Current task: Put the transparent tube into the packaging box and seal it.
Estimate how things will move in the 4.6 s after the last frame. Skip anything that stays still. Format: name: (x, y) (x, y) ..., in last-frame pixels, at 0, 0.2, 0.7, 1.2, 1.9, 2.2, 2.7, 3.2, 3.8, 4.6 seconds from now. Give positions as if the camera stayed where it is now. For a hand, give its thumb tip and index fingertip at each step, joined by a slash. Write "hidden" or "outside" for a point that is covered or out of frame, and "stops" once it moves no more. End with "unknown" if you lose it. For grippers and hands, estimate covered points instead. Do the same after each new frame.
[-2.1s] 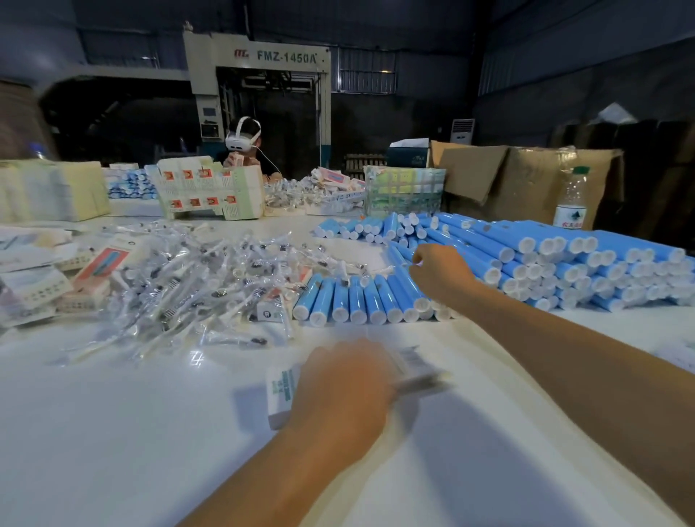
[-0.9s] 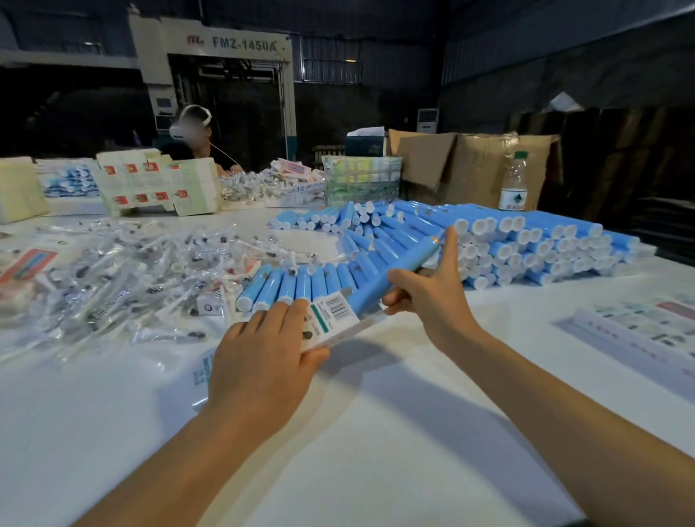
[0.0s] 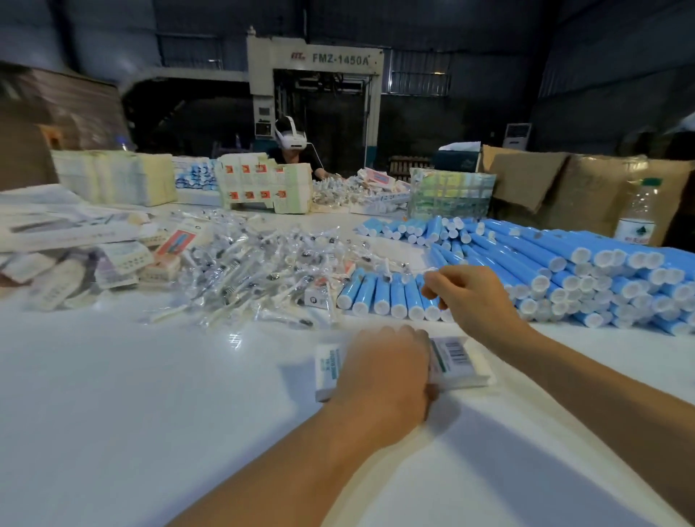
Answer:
white printed packaging box: (400, 367) (399, 369) (393, 370) (387, 371) (387, 357) (394, 357) (382, 348) (378, 352) (382, 354) (386, 350)
transparent wrapped tube: hidden hidden hidden (384, 253) (484, 313) (472, 321) hidden hidden hidden hidden
left hand: (439, 368)/(426, 324) (431, 374)/(421, 338) unknown
right hand: (425, 270)/(427, 299) (309, 292)/(311, 299) (286, 309)/(276, 308) (383, 241)/(379, 220) (506, 303)/(515, 311) (473, 314)/(469, 312) (487, 314)/(484, 318) (458, 332)/(445, 328) (459, 331)/(451, 310) (460, 313)/(471, 307)

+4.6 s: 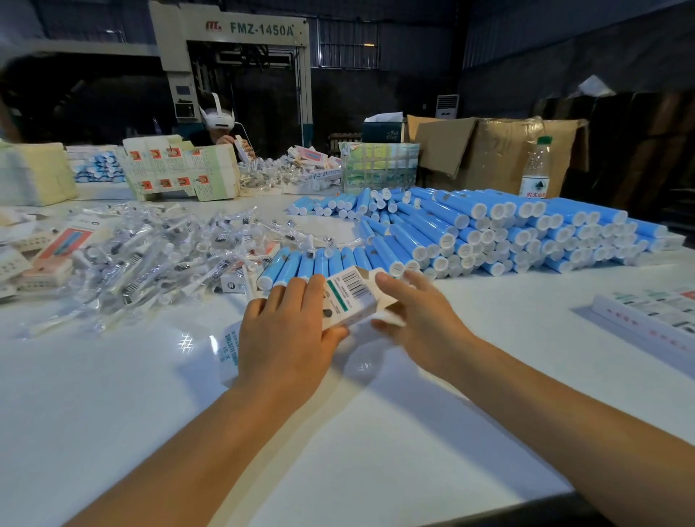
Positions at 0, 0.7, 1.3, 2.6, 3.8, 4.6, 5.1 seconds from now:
white printed packaging box: (301, 324) (305, 334) (302, 329) (292, 333) (294, 334) (314, 335) (663, 357)
left hand: (344, 321)/(316, 273) (344, 346)/(321, 296) (338, 340)/(314, 291) (324, 347)/(310, 290) (334, 355)/(309, 297) (334, 357)/(319, 318) unknown
right hand: (366, 277)/(384, 271) (362, 296)/(357, 281) (370, 284)/(352, 294) (377, 304)/(370, 308) (373, 302)/(369, 305) (329, 345)/(316, 277) (683, 355)/(676, 330)

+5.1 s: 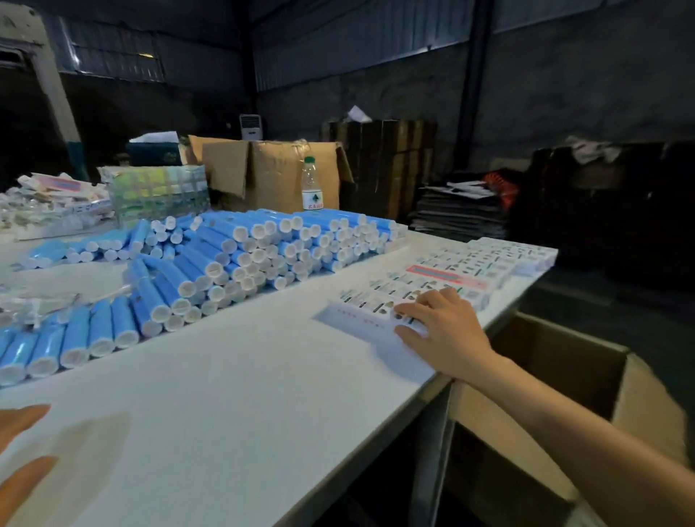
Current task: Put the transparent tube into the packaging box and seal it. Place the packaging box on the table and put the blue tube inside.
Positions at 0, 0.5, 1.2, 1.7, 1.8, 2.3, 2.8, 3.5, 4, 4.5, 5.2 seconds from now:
white printed packaging box: (386, 328) (383, 306) stops
white printed packaging box: hidden hidden hidden hidden hidden hidden hidden outside outside outside (6, 438)
right hand: (397, 322)/(393, 304) (367, 290)/(369, 281) (89, 405)/(96, 419) unknown

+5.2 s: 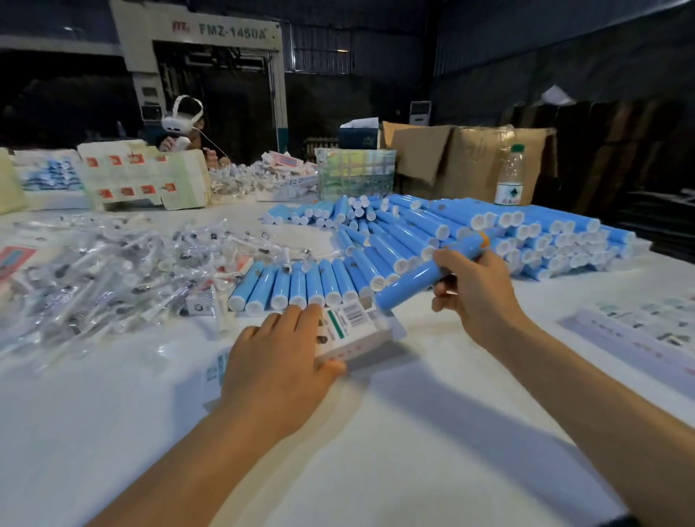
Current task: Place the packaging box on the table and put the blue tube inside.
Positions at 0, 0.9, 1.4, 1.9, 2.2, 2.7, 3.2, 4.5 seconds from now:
white printed packaging box: (295, 353) (306, 364) (303, 360) (301, 357) (299, 356) (323, 351) (296, 333) (305, 340)
transparent wrapped tube: hidden hidden hidden (251, 262) (414, 276) (403, 304) hidden hidden
left hand: (349, 345)/(319, 287) (349, 360)/(326, 311) unknown
right hand: (432, 256)/(440, 256) (435, 273)/(413, 297) (202, 306)/(213, 293) (238, 261)/(240, 211) (424, 256)/(425, 256) (404, 285)/(402, 298) (388, 303)/(380, 292) (373, 302)/(376, 273)

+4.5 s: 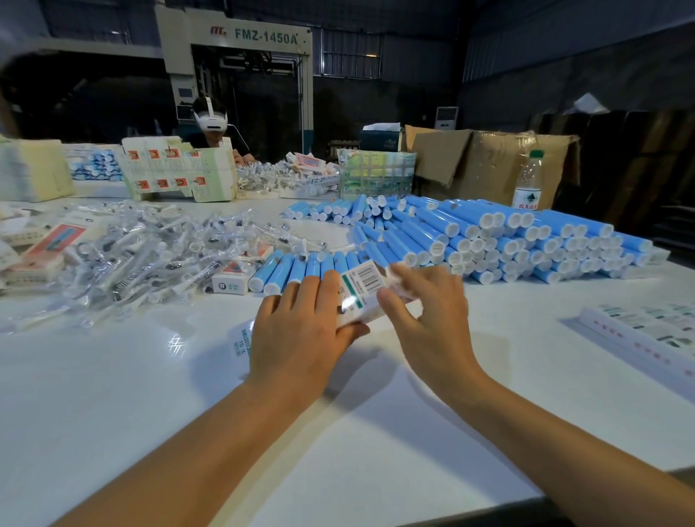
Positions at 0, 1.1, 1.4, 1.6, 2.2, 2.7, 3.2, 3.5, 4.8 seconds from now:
white printed packaging box: (315, 313) (320, 330) (321, 326) (320, 328) (310, 324) (308, 324) (306, 331) (306, 342) (690, 358)
left hand: (364, 325)/(321, 286) (358, 348)/(329, 295) (358, 348)/(329, 293) (356, 349)/(329, 293) (354, 338)/(322, 282) (367, 322)/(335, 263) (346, 354)/(317, 297) (360, 356)/(333, 313) (362, 347)/(364, 346)
right hand: (378, 283)/(383, 258) (389, 287)/(368, 289) (394, 294)/(377, 279) (392, 299)/(377, 277) (381, 293)/(384, 298) (378, 295)/(386, 307) (376, 307)/(386, 318) (348, 341)/(346, 286) (485, 280)/(477, 286)

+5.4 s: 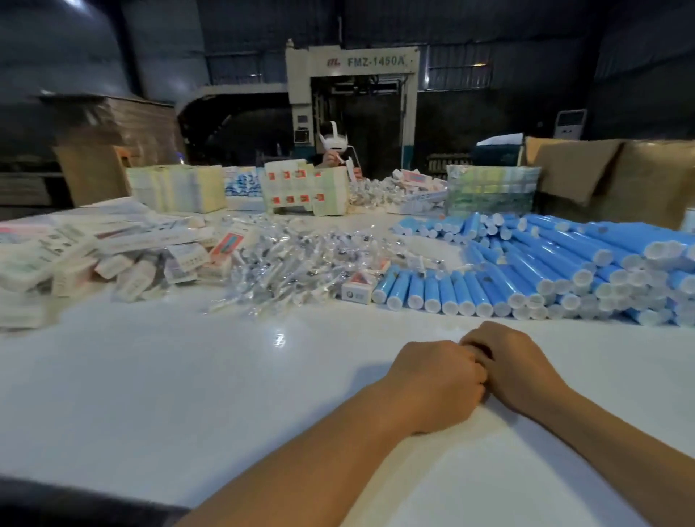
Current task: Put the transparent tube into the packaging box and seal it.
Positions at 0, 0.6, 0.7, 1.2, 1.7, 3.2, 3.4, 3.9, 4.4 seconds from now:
white printed packaging box: (46, 256) (46, 256) (46, 256) hidden hidden (424, 344) (427, 341) (426, 335) (438, 329)

